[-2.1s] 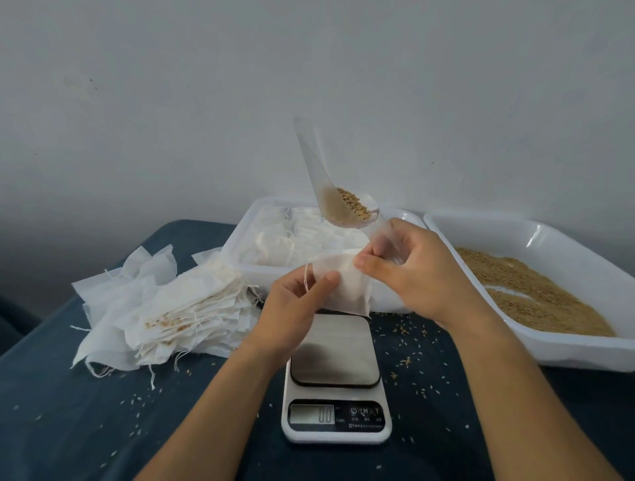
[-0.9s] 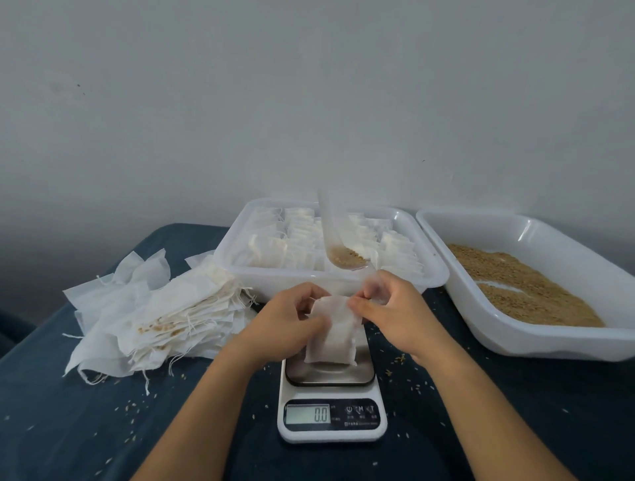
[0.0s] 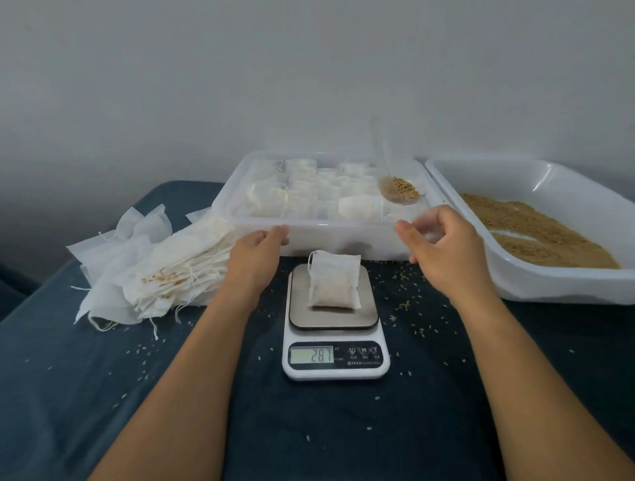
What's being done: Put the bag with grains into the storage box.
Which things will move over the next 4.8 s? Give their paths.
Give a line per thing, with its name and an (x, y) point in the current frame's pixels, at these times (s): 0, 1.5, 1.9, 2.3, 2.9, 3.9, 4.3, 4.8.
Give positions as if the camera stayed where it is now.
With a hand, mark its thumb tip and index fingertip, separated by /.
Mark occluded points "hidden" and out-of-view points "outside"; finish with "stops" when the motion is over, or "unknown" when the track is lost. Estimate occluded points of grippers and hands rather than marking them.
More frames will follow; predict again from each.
clear plastic scoop: (398, 182) (414, 178) (508, 230) stops
white drawstring bag: (334, 281) (342, 263) (346, 254) (334, 245) (329, 245) (351, 210) (430, 172) (488, 172)
left hand: (281, 229)/(286, 243) (328, 241)/(326, 227) (332, 234)/(328, 218) (323, 229)/(318, 215) (318, 224)/(312, 212) (347, 217)/(342, 205) (433, 185)/(437, 181) (486, 178)/(483, 179)
right hand: (396, 221)/(409, 227) (419, 214)/(432, 204) (516, 234)/(525, 245) (452, 185)/(450, 182) (333, 232)/(340, 223) (363, 196)/(390, 208) (458, 163)/(441, 178) (490, 193)/(490, 187)

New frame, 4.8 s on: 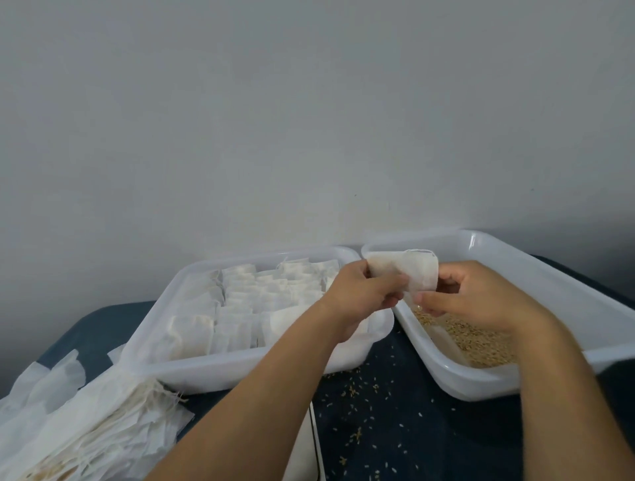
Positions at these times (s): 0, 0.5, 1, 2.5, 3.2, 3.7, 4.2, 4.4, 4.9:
white drawstring bag: (405, 271) (412, 264) (413, 264) (380, 264) (393, 263) (349, 283) (256, 337) (238, 363) (252, 417)
left hand: (403, 280)/(402, 278) (408, 279)/(406, 274) (412, 279)/(410, 273) (389, 278)/(389, 271) (403, 276)/(401, 267) (357, 294)/(348, 276) (241, 326)/(256, 340) (228, 347)/(236, 369) (229, 399)/(236, 407)
right hand: (408, 296)/(408, 289) (425, 293)/(425, 282) (424, 292)/(419, 275) (398, 271)/(400, 274) (424, 253)/(418, 249) (360, 260)/(360, 265) (281, 311)/(273, 300) (262, 333)/(264, 340) (265, 389)/(273, 395)

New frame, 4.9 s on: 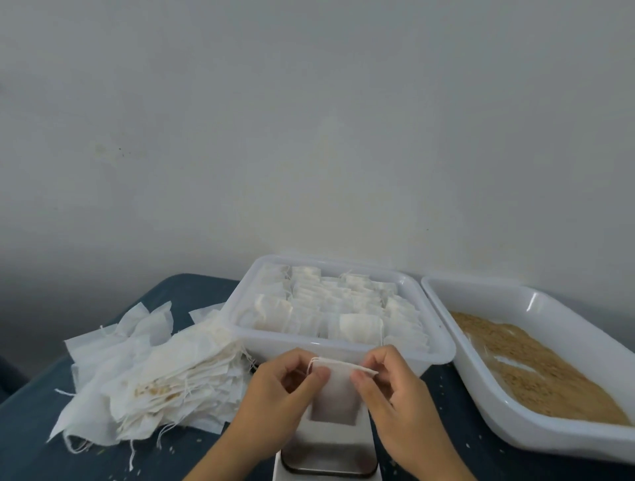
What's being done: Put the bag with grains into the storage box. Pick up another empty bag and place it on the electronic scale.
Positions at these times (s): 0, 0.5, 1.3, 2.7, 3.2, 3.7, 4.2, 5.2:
white drawstring bag: (336, 393) (328, 415) (326, 410) (328, 307) (271, 311) (276, 310) (277, 313) (300, 319)
left hand: (328, 369)/(326, 380) (309, 385)/(303, 395) (272, 383)/(278, 383) (278, 385)/(286, 381) (277, 386)/(286, 378) (277, 382)/(287, 377) (275, 381)/(286, 375) unknown
right hand: (351, 372)/(360, 379) (336, 391)/(340, 385) (378, 381)/(376, 393) (332, 279)/(337, 284) (278, 296)/(278, 299) (276, 315)/(278, 323) (280, 317)/(278, 320) (152, 373)/(153, 353)

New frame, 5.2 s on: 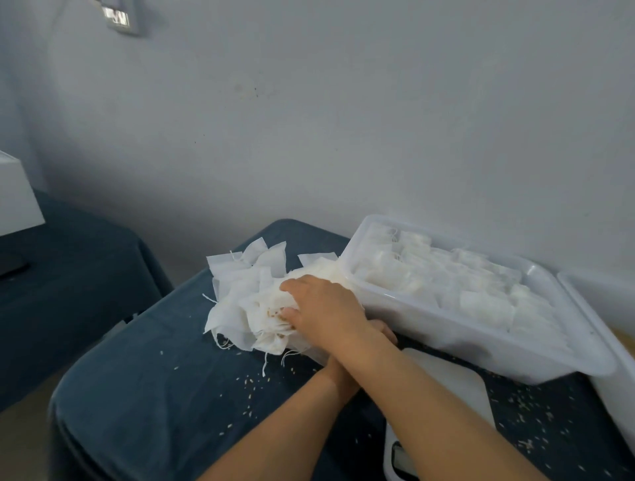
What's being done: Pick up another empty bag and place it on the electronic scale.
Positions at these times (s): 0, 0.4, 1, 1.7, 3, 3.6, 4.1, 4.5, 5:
white drawstring bag: (286, 296) (296, 293) (428, 299) (499, 357) (502, 357) (485, 348) (495, 361) (497, 377) (524, 406)
right hand: (282, 302)/(281, 285) (298, 293)/(299, 301) (466, 287)/(458, 300) (528, 342)/(514, 346) (502, 352)/(503, 364) (494, 363)/(503, 374) (481, 379)/(473, 365) (516, 380)/(508, 377) (572, 378)/(536, 382)

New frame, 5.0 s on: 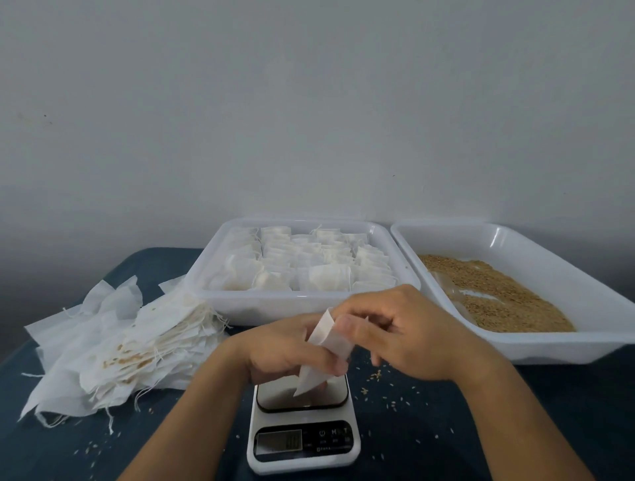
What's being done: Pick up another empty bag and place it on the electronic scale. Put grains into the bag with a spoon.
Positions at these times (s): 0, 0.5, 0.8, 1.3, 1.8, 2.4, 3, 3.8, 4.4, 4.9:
clear plastic scoop: (451, 294) (450, 287) (449, 288) (490, 285) (451, 279) (454, 242) (395, 300) (377, 304) stops
white drawstring bag: (322, 353) (338, 339) (332, 340) (336, 340) (336, 329) (332, 336) (308, 318) (319, 328) stops
left hand: (346, 370)/(356, 352) (360, 355)/(357, 328) (353, 351)/(353, 314) (357, 350)/(352, 326) (353, 342)/(344, 324) (357, 341)/(356, 326) (327, 329)/(310, 322) (336, 341)/(322, 329) stops
right hand: (336, 318)/(325, 330) (463, 302)/(466, 309) (464, 308)/(472, 315) (508, 275)/(525, 275) (444, 279)/(454, 287) (473, 253)/(476, 259) (441, 313)/(427, 293) (415, 307)/(400, 281) (419, 307)/(404, 280) (429, 301)/(408, 278)

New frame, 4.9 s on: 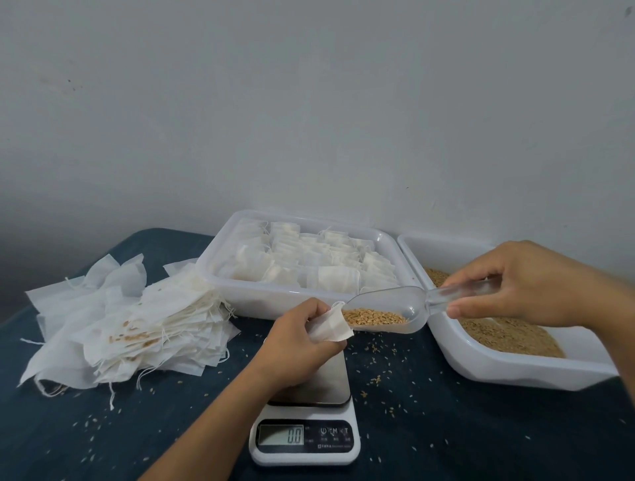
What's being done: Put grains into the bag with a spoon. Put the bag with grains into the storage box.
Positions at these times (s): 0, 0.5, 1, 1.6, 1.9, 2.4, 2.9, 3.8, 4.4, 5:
clear plastic scoop: (407, 308) (403, 312) (453, 269) (457, 315) stops
white drawstring bag: (328, 326) (324, 319) (316, 308) (297, 308) (270, 298) (281, 307) (327, 317) (322, 330) (310, 354) (308, 352)
left hand: (345, 339)/(333, 328) (343, 329)/(331, 320) (341, 316)/(333, 308) (320, 300)/(322, 294) (293, 281)/(294, 275) (300, 287)/(318, 288) (337, 322)/(351, 318) (316, 323)/(320, 308) (285, 328)/(294, 314) (265, 328)/(269, 326)
right hand: (453, 313)/(431, 288) (448, 323)/(436, 306) (489, 285)/(486, 290) (461, 284)/(466, 278) (292, 379)/(289, 335) (324, 302)/(319, 289) (343, 289)/(338, 300) (329, 316)/(331, 313) (335, 319)/(335, 311) (349, 332)/(343, 335)

